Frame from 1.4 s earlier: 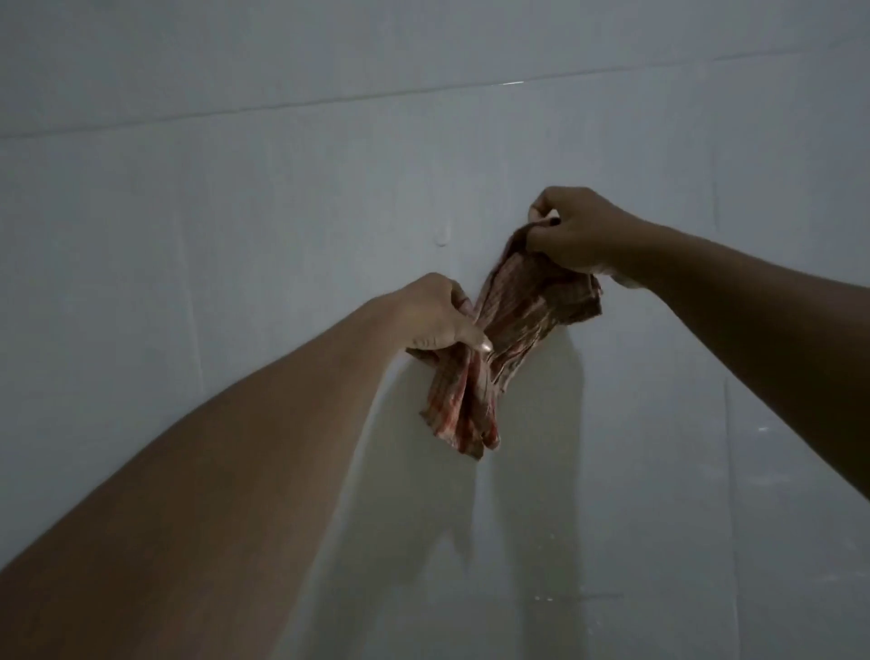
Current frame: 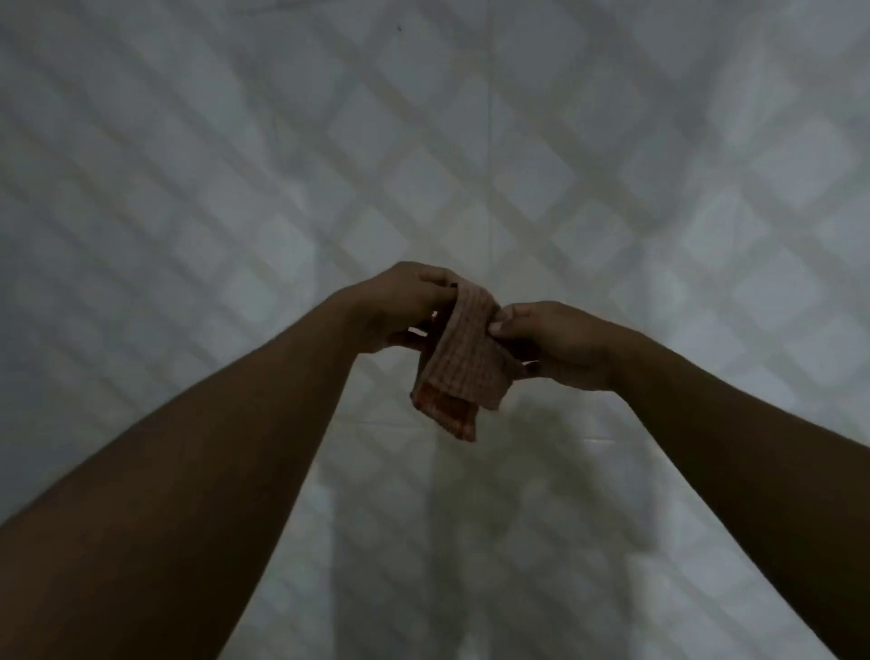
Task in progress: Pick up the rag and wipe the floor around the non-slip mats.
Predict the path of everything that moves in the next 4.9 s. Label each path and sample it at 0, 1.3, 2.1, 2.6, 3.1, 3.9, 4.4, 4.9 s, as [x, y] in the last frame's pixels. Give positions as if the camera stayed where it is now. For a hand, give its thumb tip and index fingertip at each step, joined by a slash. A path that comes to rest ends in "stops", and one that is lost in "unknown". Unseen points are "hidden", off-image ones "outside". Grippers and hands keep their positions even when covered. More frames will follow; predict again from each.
red checkered rag: [464, 359] hidden outside outside outside outside outside outside
right hand: [495, 329]/[485, 339] outside outside outside outside outside outside outside

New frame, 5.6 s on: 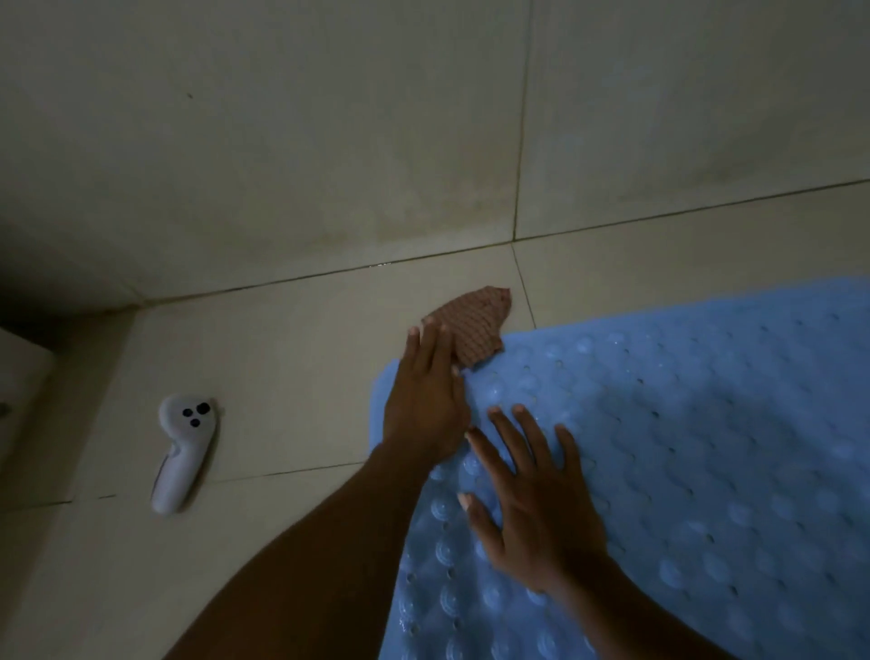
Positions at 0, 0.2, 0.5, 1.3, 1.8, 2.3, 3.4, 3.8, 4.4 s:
red checkered rag: [469, 324] [470, 326] [474, 312] [844, 273] outside outside hidden outside outside
left hand: [452, 366]/[438, 330] [449, 411]/[438, 371] [449, 407]/[440, 362] outside outside outside outside unknown
right hand: [469, 487]/[475, 426] [508, 462]/[503, 422] [446, 346]/[433, 313] [845, 309]/[814, 294] outside outside unknown

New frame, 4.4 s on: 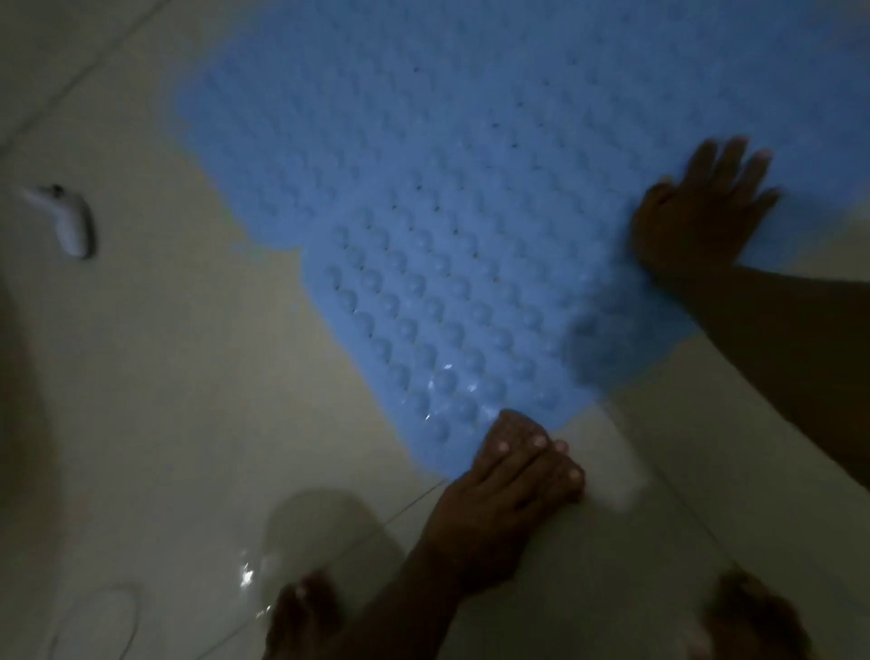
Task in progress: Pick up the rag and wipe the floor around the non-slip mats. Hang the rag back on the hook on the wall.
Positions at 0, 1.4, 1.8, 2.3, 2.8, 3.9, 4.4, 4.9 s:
red checkered rag: [523, 446] [201, 208] outside outside outside outside hidden hidden
left hand: [528, 500]/[565, 464] [178, 171]/[185, 187] outside outside outside outside unknown
right hand: [660, 189]/[708, 152] [230, 224]/[238, 210] outside outside outside outside unknown

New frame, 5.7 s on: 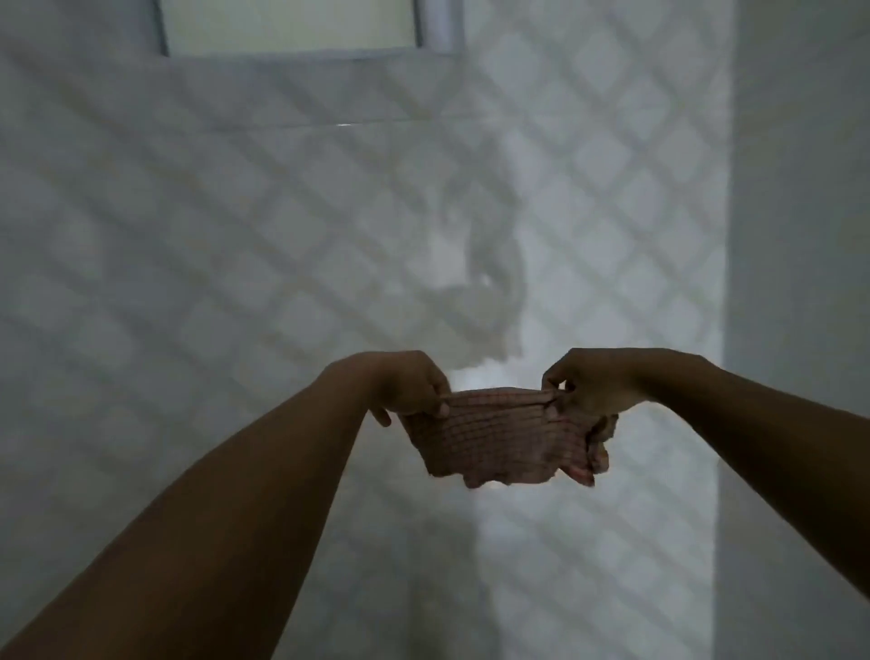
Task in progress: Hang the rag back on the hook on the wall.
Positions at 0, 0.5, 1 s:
red checkered rag: [503, 435] outside hidden
left hand: [446, 406]/[448, 410] outside unknown

